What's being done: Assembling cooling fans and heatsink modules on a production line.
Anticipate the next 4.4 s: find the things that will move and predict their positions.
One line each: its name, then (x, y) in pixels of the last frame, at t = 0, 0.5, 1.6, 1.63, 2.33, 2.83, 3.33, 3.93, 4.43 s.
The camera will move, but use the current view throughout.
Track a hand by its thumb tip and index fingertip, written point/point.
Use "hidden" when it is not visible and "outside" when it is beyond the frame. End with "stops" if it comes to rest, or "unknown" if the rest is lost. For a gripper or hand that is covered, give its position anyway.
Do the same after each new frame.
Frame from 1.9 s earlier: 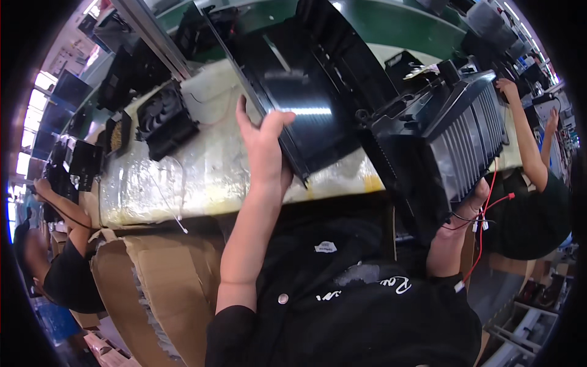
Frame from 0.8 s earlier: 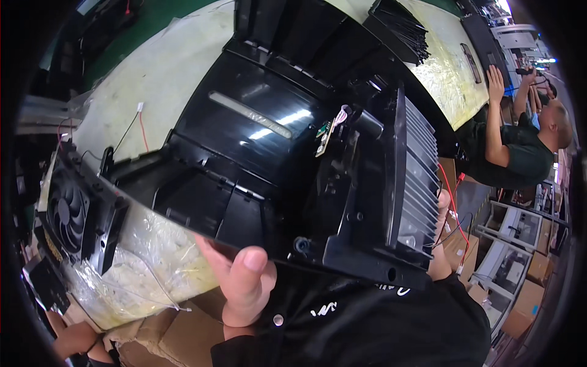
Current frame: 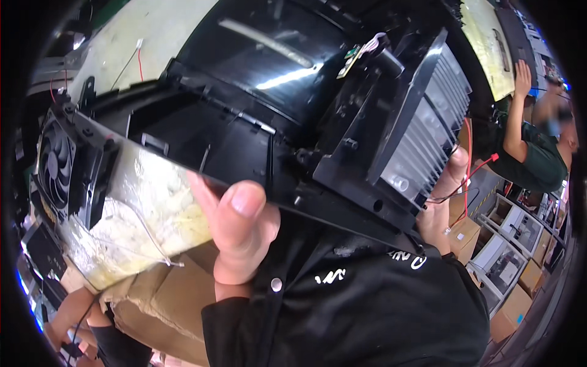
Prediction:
black plastic housing shell: (257, 64) (255, 71) (329, 25) (302, 18) hidden hidden hidden hidden hidden
black fan and heatsink module: (399, 133) (383, 119) (384, 82) (370, 79) hidden hidden hidden hidden hidden
left hand: (241, 185)/(202, 122) (226, 183)/(196, 104) (326, 153)/(284, 98) (311, 158)/(283, 102) unknown
right hand: (460, 152)/(429, 110) (449, 140)/(417, 101) (461, 50)/(441, 27) (458, 42)/(427, 22) unknown

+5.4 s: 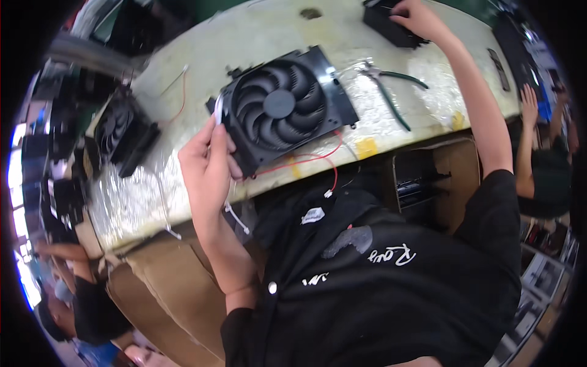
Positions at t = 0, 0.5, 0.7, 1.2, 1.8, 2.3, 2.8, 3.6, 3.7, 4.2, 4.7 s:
black fan and heatsink module: (280, 106) (279, 110) (278, 113) (251, 124) (273, 127) (277, 126) (279, 124) (286, 105) stops
black zip tie: hidden hidden outside (239, 98) (220, 93) (220, 95) hidden hidden hidden (225, 135) (232, 137)
left hand: (218, 128)/(222, 116) (221, 144)/(218, 126) (224, 145)/(215, 127) (213, 144)/(217, 121) (223, 149)/(229, 132) (223, 149)/(228, 133) (212, 154)/(225, 140) (235, 157)/(235, 141) (239, 157)/(237, 141) (230, 152)/(232, 138) (238, 148)/(240, 138)
right hand: (396, 17)/(396, 13) (402, 6)/(404, 3) (376, 8)/(373, 5) (238, 120)/(237, 120) (219, 109)/(222, 107) (215, 105)/(212, 97) (217, 114)/(224, 105) (221, 133)/(235, 124) (221, 137)/(235, 126) (232, 133)/(247, 122) (240, 131)/(230, 127)

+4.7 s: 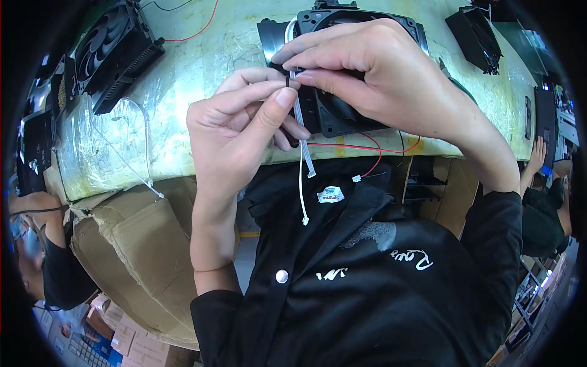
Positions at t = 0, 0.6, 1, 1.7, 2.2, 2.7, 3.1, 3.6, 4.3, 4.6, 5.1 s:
black fan and heatsink module: (349, 78) (349, 78) (349, 78) (349, 78) (349, 78) (349, 78) (349, 78) (349, 78) (349, 78) (352, 69) (380, 64)
black zip tie: (288, 81) (292, 81) (290, 82) (310, 118) (308, 113) (288, 100) (265, 108) (271, 107) hidden hidden hidden
green-handled cutting pliers: (459, 87) (459, 87) (459, 87) (459, 87) (459, 87) (459, 87) (464, 123) (333, 119) (471, 105) (458, 97) (458, 97)
left hand: (291, 98)/(294, 85) (288, 95)/(280, 76) (290, 93)/(280, 73) (305, 125)/(309, 110) (299, 111)/(302, 100) (289, 109)/(288, 97) (272, 109)/(264, 101) (278, 109)/(269, 105) (240, 163)/(240, 163) (246, 154)/(239, 139) (186, 265)/(188, 257)
right hand: (308, 78)/(293, 66) (308, 78)/(294, 67) (307, 74)/(302, 68) (328, 124)/(329, 114) (336, 139)/(337, 133) (448, 101)/(466, 82) (457, 117)/(455, 82) (387, 121)/(344, 75) (461, 101)/(472, 83) (362, 130)/(349, 80) (393, 130)/(338, 111)

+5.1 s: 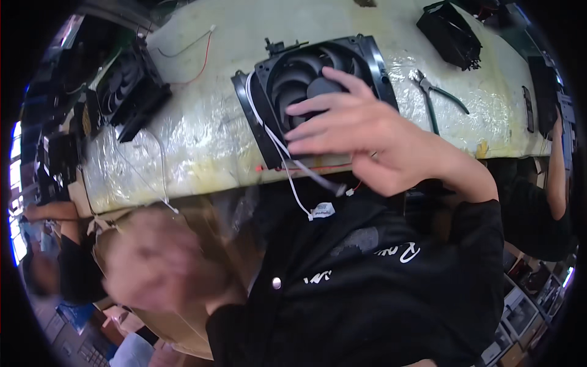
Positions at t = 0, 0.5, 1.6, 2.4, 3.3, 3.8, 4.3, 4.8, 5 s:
black fan and heatsink module: (316, 94) (327, 92) (392, 65) (451, 166) (383, 128) (394, 142) (386, 136) (353, 107) (357, 102)
black plastic housing shell: outside outside outside (308, 62) (290, 48) (294, 52) (286, 53) (278, 54) (283, 45)
left hand: (184, 248)/(184, 241) outside outside (310, 134)/(258, 105) (243, 95)/(240, 67) (241, 107)/(240, 80) (245, 85)/(245, 66) (214, 44)/(249, 41) (222, 41)/(260, 35)
right hand: (353, 145)/(296, 137) (307, 159)/(289, 123) (416, 98)/(423, 71) (497, 201)/(478, 171) (448, 154)/(408, 115) (450, 170)/(410, 124) (440, 150)/(411, 114) (415, 127)/(388, 114) (405, 134)/(372, 125)

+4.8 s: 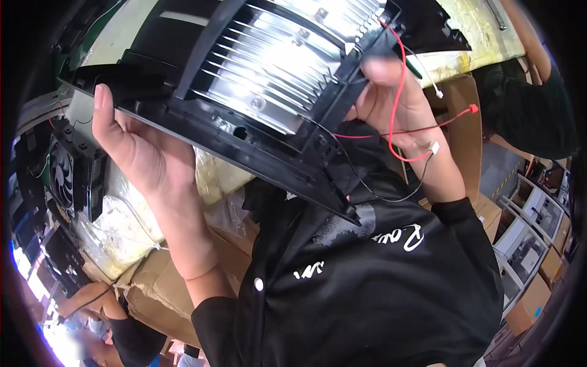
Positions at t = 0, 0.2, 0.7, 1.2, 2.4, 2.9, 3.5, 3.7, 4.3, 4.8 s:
black fan and heatsink module: (280, 69) (283, 63) (281, 42) hidden hidden hidden hidden hidden hidden hidden
black plastic housing shell: (165, 60) (159, 49) (192, 18) hidden hidden hidden hidden hidden hidden hidden
black plastic housing shell: hidden hidden hidden hidden hidden hidden (477, 193) (477, 186) (491, 182) (468, 176)
left hand: (96, 100)/(130, 68) (95, 97)/(137, 55) (227, 133)/(209, 96) unknown
right hand: (370, 62)/(329, 58) (359, 75)/(314, 80) (465, 14)/outside unknown

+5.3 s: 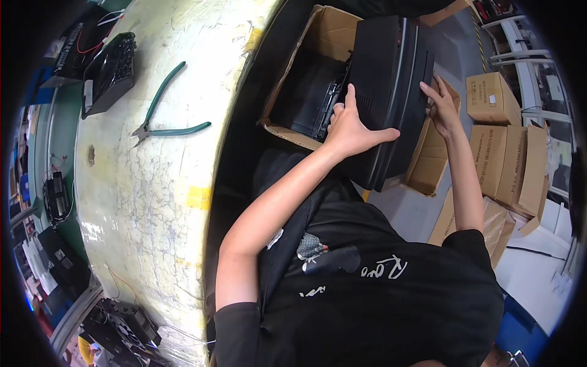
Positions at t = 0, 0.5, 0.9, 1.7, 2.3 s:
black plastic housing shell: (387, 99) (371, 99) (365, 89) (341, 111) (357, 94)
black fan and heatsink module: (57, 196) (57, 196) (57, 196) (57, 196) (58, 172)
left hand: (394, 139)/(345, 89) (379, 130)/(332, 91) (337, 123)/(304, 94) (215, 294)/(187, 268) (50, 176)/(67, 206)
right hand: (422, 85)/(429, 75) (401, 83)/(413, 71) (393, 64)/(391, 61) (344, 64)/(358, 65) (360, 57)/(384, 59)

